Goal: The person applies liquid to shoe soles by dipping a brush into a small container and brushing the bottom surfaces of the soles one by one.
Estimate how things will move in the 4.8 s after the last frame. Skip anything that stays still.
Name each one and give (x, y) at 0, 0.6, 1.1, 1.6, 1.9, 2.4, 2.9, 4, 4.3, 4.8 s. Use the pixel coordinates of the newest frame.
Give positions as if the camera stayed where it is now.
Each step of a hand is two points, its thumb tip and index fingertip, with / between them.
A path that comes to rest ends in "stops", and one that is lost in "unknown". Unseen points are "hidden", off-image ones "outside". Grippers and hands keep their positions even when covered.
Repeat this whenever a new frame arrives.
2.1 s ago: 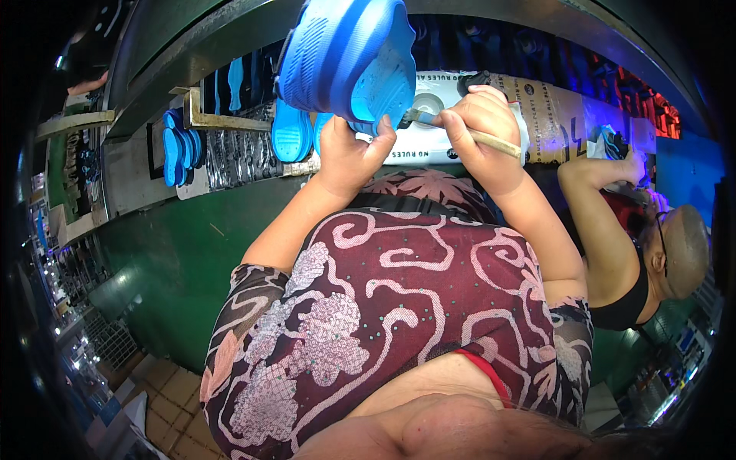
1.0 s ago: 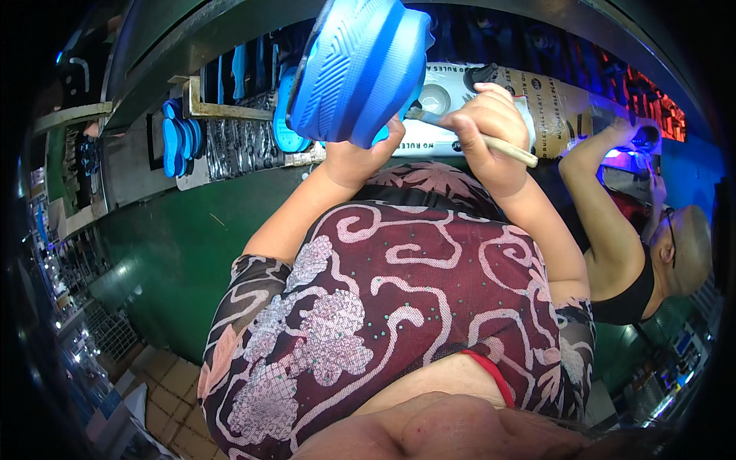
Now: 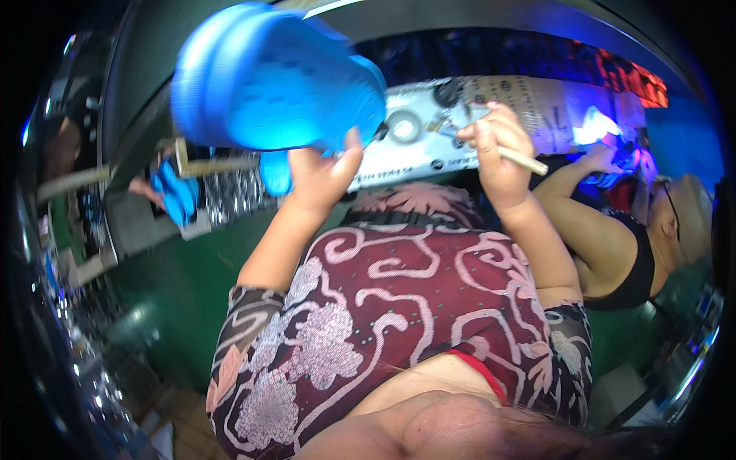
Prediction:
wooden-handled brush: (489, 146) (514, 182) (489, 163) (438, 147) (415, 133) (403, 130) (419, 125) (407, 144) (404, 146) (408, 158)
stack of blue shoe soles: (275, 170) (275, 170) (275, 170) (248, 167) (264, 165) (249, 193) (210, 156) (253, 105) (262, 101) (286, 109)
left hand: (354, 134)/(343, 110) outside (299, 154)/(299, 153) (259, 189)/(246, 175) (275, 188)/(268, 186) (268, 228)/(273, 218) (287, 186)/(272, 170) (329, 154)/(307, 130) (331, 153)/(310, 130) (334, 154)/(313, 127)
right hand: (472, 123)/(467, 136) (518, 162)/(503, 171) (484, 144)/(470, 157) (432, 128)/(423, 143) (406, 128)/(407, 130) (390, 131)/(394, 130) (420, 113)/(416, 121) (390, 130)/(396, 140) (383, 136)/(391, 142) (382, 146)/(396, 155)

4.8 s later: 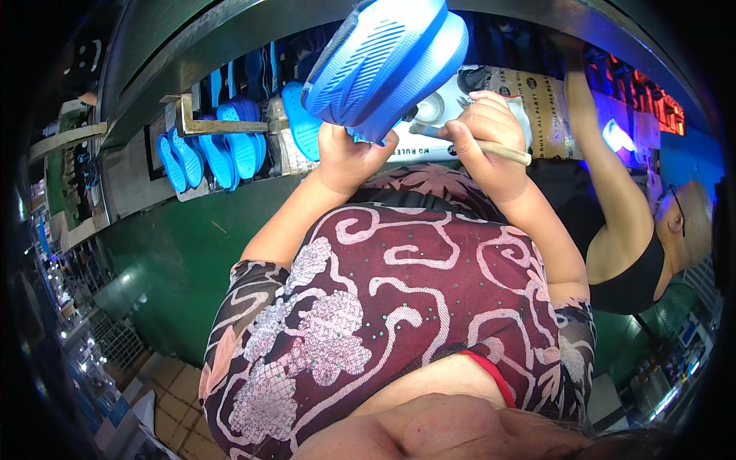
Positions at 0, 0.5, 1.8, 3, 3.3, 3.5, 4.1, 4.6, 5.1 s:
wooden-handled brush: (469, 141) (492, 148) (513, 156) (423, 101) (432, 98) (446, 94) (423, 115) (427, 113) (425, 127)
stack of blue shoe soles: (383, 69) (412, 82) hidden hidden hidden hidden hidden hidden hidden
stack of blue shoe soles: (319, 102) (319, 102) (319, 102) (303, 101) (257, 110) (225, 94) (230, 32) (201, 53) (204, 82)
left hand: (386, 122)/(373, 90) (402, 126)/(384, 91) (345, 96)/(346, 79) (305, 134)/(307, 137) (302, 154)/(298, 136) (300, 136)/(281, 116) (342, 100)/(309, 67) (329, 105)/(292, 75) (333, 113)/(314, 85)
right hand: (446, 124)/(455, 135) (455, 122)/(463, 133) (512, 140)/(501, 148) (411, 98)/(416, 99) (421, 90)/(423, 96) (449, 79)/(440, 89) (407, 93)/(409, 107) (405, 93)/(407, 107) (393, 110)/(408, 122)

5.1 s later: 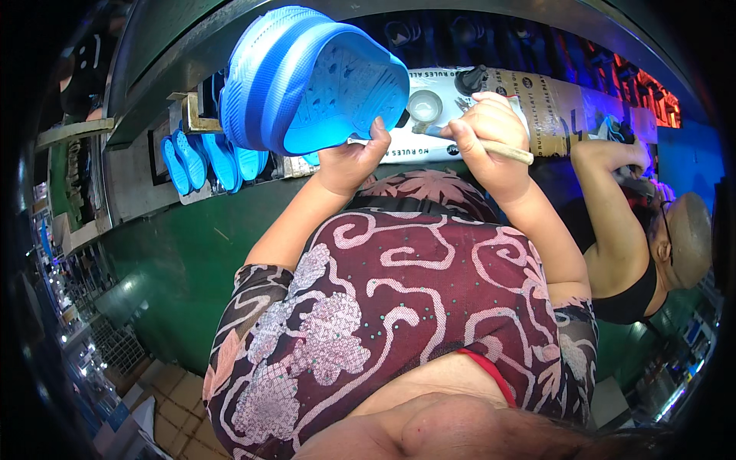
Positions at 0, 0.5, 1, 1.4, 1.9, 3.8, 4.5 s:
wooden-handled brush: (471, 141) (466, 142) (474, 129) (517, 134) (551, 149) (539, 162) (484, 132)
stack of blue shoe soles: (316, 83) (310, 83) (306, 67) (314, 42) outside hidden hidden
stack of blue shoe soles: (312, 158) (312, 158) (312, 158) (312, 158) hidden hidden (278, 134)
left hand: (382, 123)/(368, 95) (381, 115)/(369, 88) (385, 113)/(356, 76) (380, 103)/(341, 66) (407, 74)/(363, 22) (430, 41)/(434, 32) (281, 158)/(276, 166)
right hand: (447, 126)/(455, 136) (434, 127)/(446, 135) (447, 108)/(459, 124) (508, 107)/(498, 124) (558, 128)/(535, 135) (544, 140)/(527, 149) (476, 115)/(465, 128)

